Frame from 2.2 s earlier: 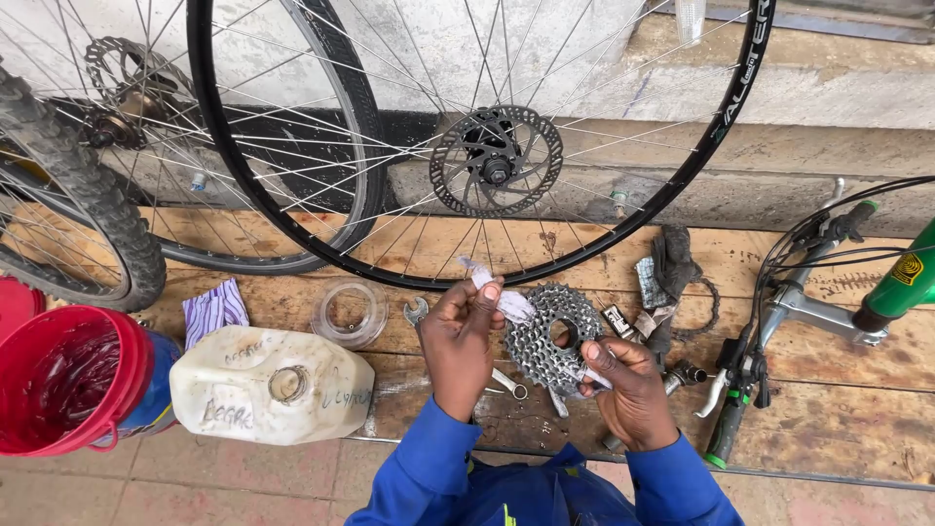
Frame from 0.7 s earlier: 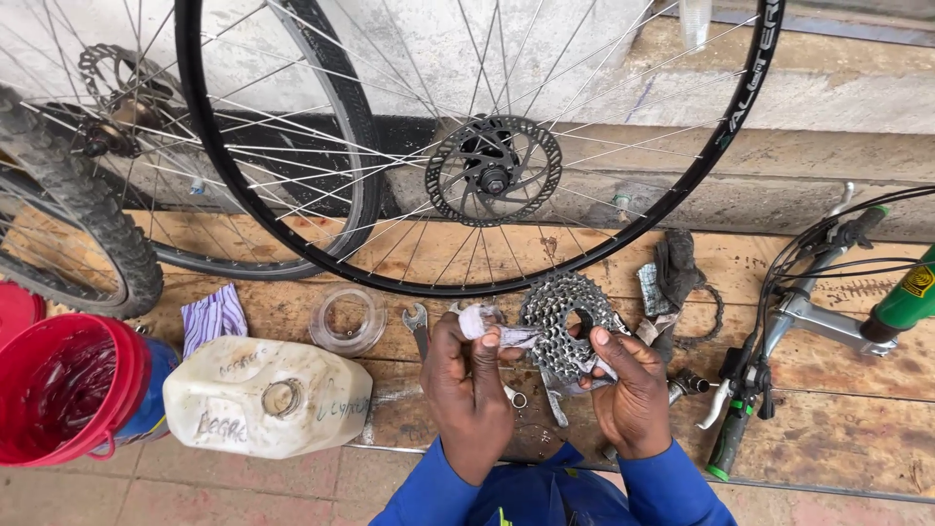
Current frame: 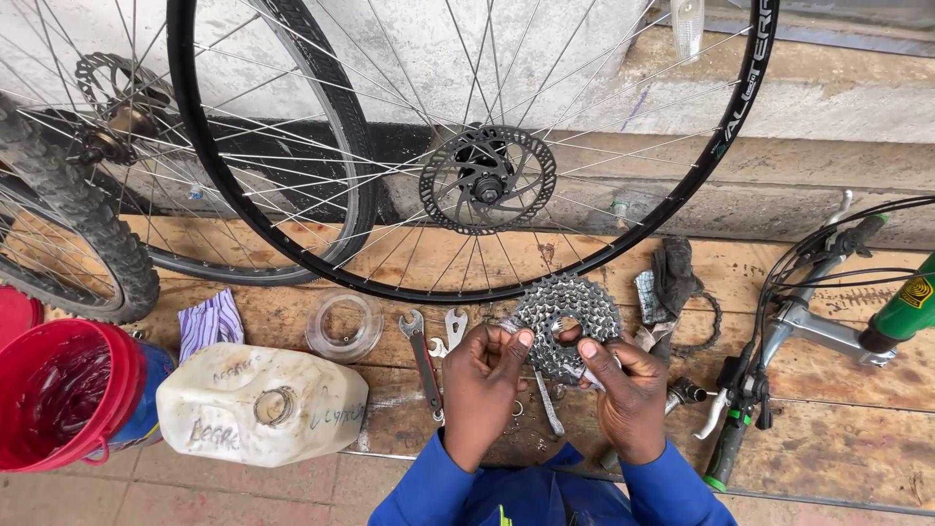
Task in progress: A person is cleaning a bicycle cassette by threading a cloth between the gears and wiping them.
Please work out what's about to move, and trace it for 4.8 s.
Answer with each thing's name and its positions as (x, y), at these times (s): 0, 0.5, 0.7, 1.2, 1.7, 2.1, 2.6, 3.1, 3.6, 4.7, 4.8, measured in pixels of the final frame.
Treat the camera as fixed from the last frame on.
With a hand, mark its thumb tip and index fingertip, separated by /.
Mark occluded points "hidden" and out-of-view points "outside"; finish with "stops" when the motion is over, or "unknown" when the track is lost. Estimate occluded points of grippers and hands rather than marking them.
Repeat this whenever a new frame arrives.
silver bicycle cassette: (565, 327) (576, 321) (575, 321) (551, 325) (521, 319) (520, 319) (527, 327) (550, 362) (551, 376) (569, 327) (570, 325)
dirty striped cloth strip: (520, 330) (561, 357) (562, 360) (543, 376) (532, 373) (528, 371) (542, 373) (592, 365) (596, 380) (532, 356) (530, 346)
left hand: (526, 337)/(514, 359) (531, 345)/(515, 366) (526, 337)/(515, 354) (551, 334)/(558, 327) (520, 320)/(476, 381) (519, 320)/(487, 384) (524, 330)/(483, 389) (554, 356)/(550, 361) (551, 365)/(554, 366) (505, 349)/(523, 333) (508, 349)/(517, 315)
right hand: (586, 347)/(582, 381) (602, 334)/(601, 353) (604, 335)/(607, 363) (570, 353)/(567, 395) (557, 365)/(581, 391) (553, 381)/(549, 379) (577, 352)/(597, 383) (597, 332)/(619, 361) (602, 333)/(590, 349) (612, 333)/(606, 329) (613, 333)/(613, 342)

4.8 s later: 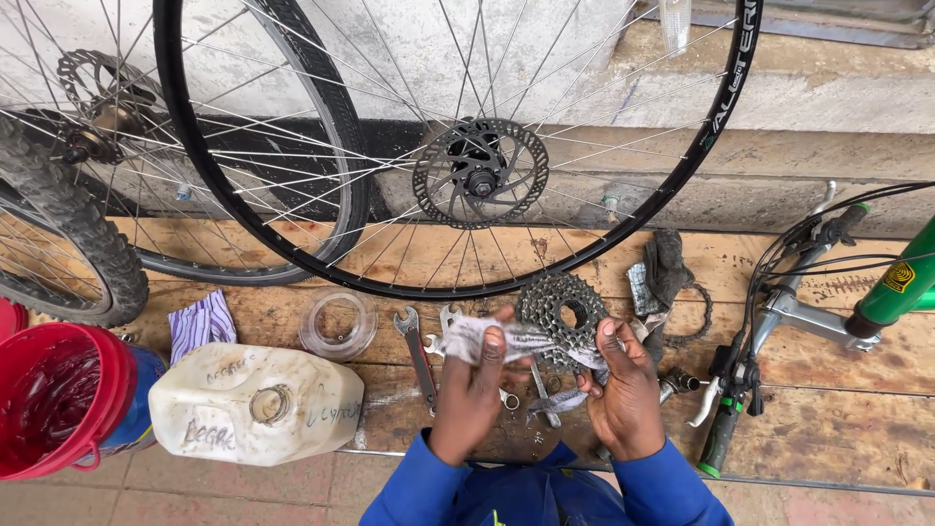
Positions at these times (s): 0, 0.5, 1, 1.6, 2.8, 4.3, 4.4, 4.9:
silver bicycle cassette: (562, 319) (513, 327) (518, 351) (541, 380) (512, 323) (562, 326) (565, 316) (534, 326)
dirty striped cloth strip: (523, 340) (518, 367) (556, 374) (576, 394) (521, 365) (517, 347) (528, 351) (535, 369)
left hand: (502, 343)/(510, 310) (504, 315)/(513, 343) (513, 329)/(477, 387) (512, 328)/(474, 388) (500, 320)/(509, 360) (492, 339)/(506, 382) (499, 343)/(512, 370) (525, 330)/(528, 373)
right hand: (605, 325)/(605, 335) (541, 371)/(571, 392) (566, 350)/(605, 384) (587, 361)/(574, 338) (539, 359)/(551, 395) (602, 328)/(621, 361) (606, 324)/(623, 358) (569, 340)/(567, 367)

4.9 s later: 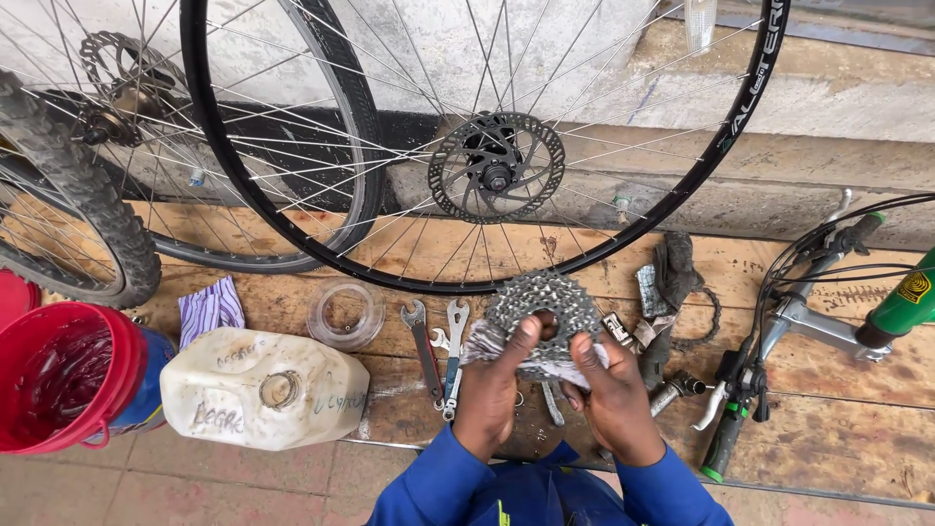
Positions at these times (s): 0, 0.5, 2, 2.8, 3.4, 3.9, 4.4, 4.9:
silver bicycle cassette: (544, 321) (528, 351) (543, 328) (530, 332) (543, 364) (560, 339) (554, 330) (520, 338)
dirty striped cloth strip: (544, 365) (574, 364) (542, 384) (540, 381) (578, 381) (503, 350) (544, 371) (520, 386)
left hand: (534, 326)/(536, 369) (516, 341)/(515, 381) (535, 333)/(549, 330) (516, 319)/(529, 353) (519, 325)/(478, 376) (451, 315)/(505, 309) (534, 367)/(548, 368) (514, 337)/(517, 351)
right hand: (579, 336)/(576, 364) (587, 342)/(632, 383) (583, 336)/(580, 324) (580, 344)/(632, 377) (586, 342)/(610, 375) (596, 343)/(604, 354) (586, 338)/(575, 335) (539, 390)/(550, 420)

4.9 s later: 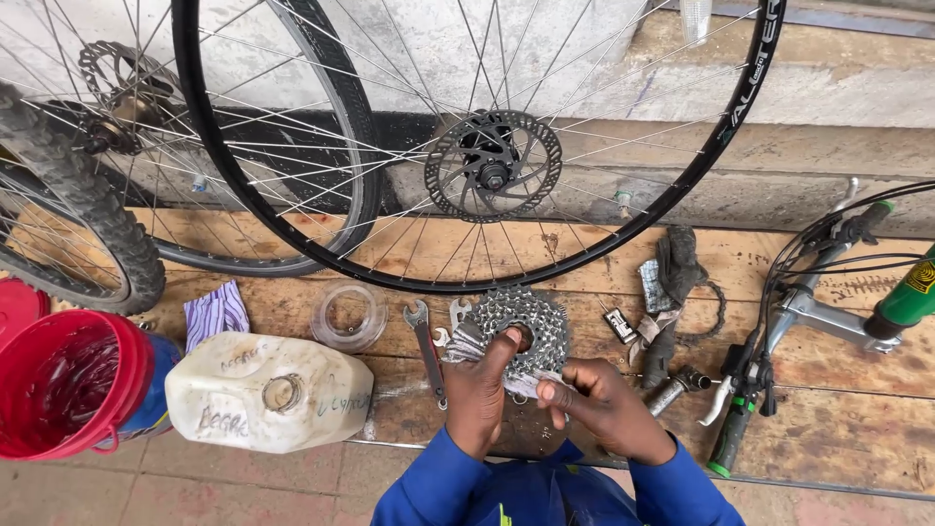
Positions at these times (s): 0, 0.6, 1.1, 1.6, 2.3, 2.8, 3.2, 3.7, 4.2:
silver bicycle cassette: (520, 335) (523, 351) (527, 371) (562, 337) (553, 329) (517, 348) (513, 357) (508, 357) (514, 351)
dirty striped cloth strip: (520, 383) (554, 372) (570, 372) (513, 348) (522, 372) (522, 401) stops
left hand: (514, 334)/(517, 348) (523, 350)/(524, 347) (526, 368)/(477, 385) (488, 332)/(513, 404) (553, 375)/(500, 416) (516, 354)/(515, 344) (519, 360)/(516, 348) (511, 355)/(514, 356) (521, 356)/(518, 347)
right hand: (539, 387)/(551, 417) (564, 355)/(602, 393) (582, 340)/(589, 369) (602, 333)/(585, 336) (594, 338)/(598, 360) (547, 377)/(535, 386) (557, 387)/(580, 407) (555, 384)/(568, 398) (547, 390)/(574, 412)

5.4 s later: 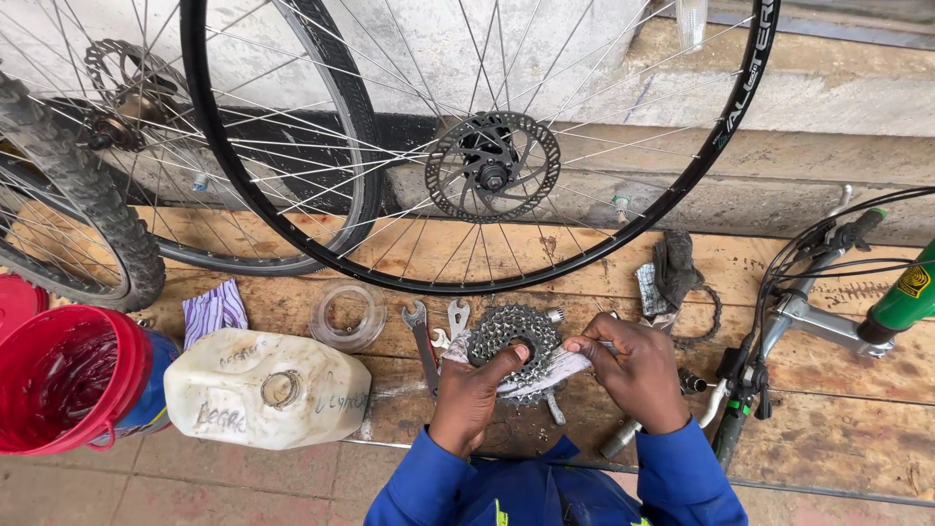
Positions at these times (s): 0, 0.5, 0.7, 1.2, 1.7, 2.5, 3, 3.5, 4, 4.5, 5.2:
silver bicycle cassette: (514, 348) (459, 308) (441, 302) (453, 302) (519, 338) (493, 325) (516, 340) (502, 341) (487, 336) (492, 333) (506, 326)
dirty striped cloth strip: (544, 378) (519, 363) (501, 356) (623, 335) (543, 398) (534, 377) (528, 408) (575, 354) (556, 377) (557, 371) (548, 387)
left hand: (524, 351)/(512, 376) (465, 314)/(458, 345) (442, 306)/(442, 296) (447, 306)/(456, 301) (498, 337)/(501, 333) (476, 328)/(484, 321) (503, 336)/(511, 345) (489, 337)/(490, 346) (472, 331)/(441, 306) (479, 329)/(438, 298) (510, 340)/(491, 316)
right hand: (568, 342)/(596, 358) (572, 362)/(587, 370) (591, 359)/(601, 365) (699, 314)/(704, 338) (558, 366)/(559, 354) (548, 395)/(539, 398) (549, 386)/(548, 321) (608, 325)/(598, 296) (596, 360)/(565, 364) (584, 361)/(583, 359) (539, 360)/(565, 372)

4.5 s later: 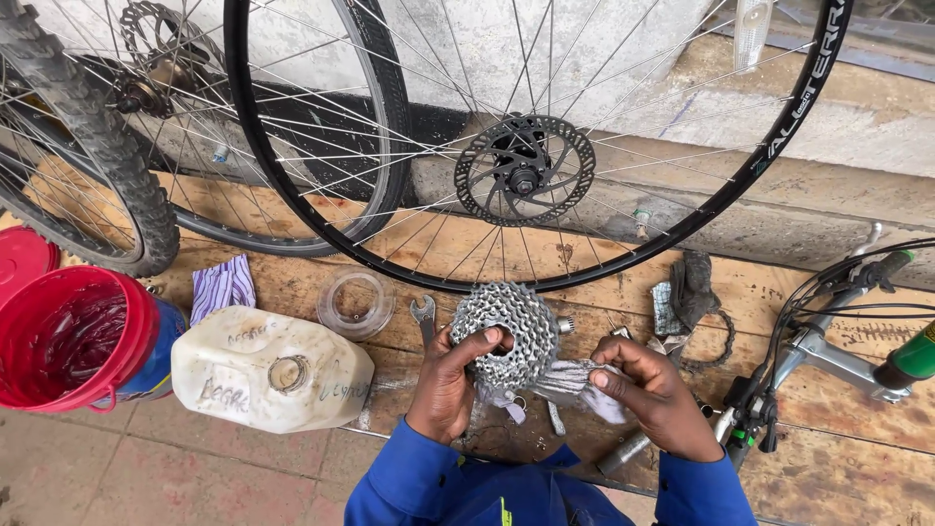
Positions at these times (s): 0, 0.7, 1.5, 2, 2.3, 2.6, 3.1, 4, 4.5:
silver bicycle cassette: (504, 336) (520, 331) (514, 322) (524, 328) (526, 333) (527, 337) (532, 347) (553, 369) (567, 333)
dirty striped cloth strip: (567, 381) (557, 397) (536, 420) (537, 414) (542, 405) (547, 401) (555, 398) (598, 392) (576, 373)
left hand: (493, 331)/(453, 295) (523, 346)/(505, 319) (502, 325)/(499, 336) (509, 332)/(498, 356) (510, 336)/(507, 344) (514, 341)/(508, 346) (523, 347)/(515, 339) (551, 357)/(508, 317) (544, 362)/(519, 331)
right hand: (594, 374)/(593, 372) (549, 368)/(575, 384) (525, 419)/(523, 417) (528, 400)/(527, 399) (545, 388)/(553, 392) (568, 381)/(571, 387) (579, 371)/(588, 381) (589, 353)/(598, 360) (617, 335)/(625, 344)

